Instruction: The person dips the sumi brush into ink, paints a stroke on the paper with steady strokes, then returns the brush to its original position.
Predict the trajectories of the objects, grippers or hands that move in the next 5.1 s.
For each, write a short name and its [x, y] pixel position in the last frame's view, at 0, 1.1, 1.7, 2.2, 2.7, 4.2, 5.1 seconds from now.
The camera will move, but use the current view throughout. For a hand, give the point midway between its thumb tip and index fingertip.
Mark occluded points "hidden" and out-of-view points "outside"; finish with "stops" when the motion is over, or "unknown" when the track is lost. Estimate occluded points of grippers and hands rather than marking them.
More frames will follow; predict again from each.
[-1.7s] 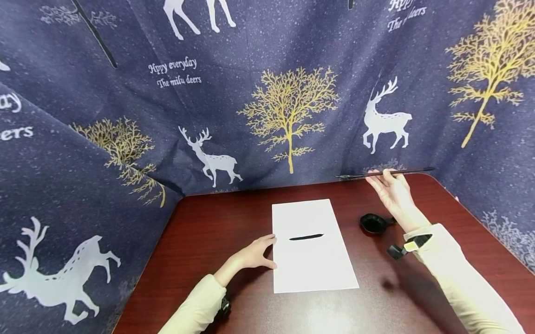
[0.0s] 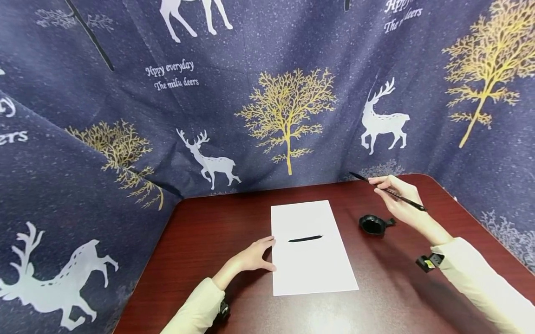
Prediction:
long black sumi brush: [386, 190] [391, 207] [391, 219] [395, 225] [399, 233] [400, 247] [401, 248]
right hand: [377, 191] [388, 209] [389, 219] [396, 228] [395, 238] [393, 250] unknown

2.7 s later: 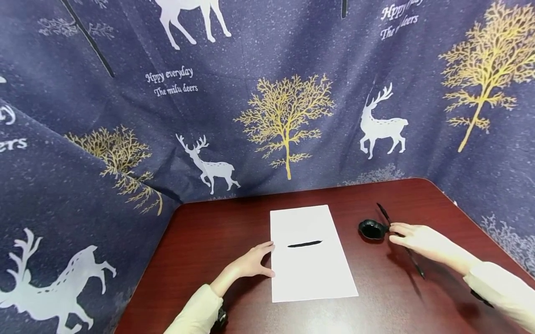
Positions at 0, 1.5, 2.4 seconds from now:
long black sumi brush: [399, 238] [399, 252] [400, 252]
right hand: [394, 242] [392, 254] unknown

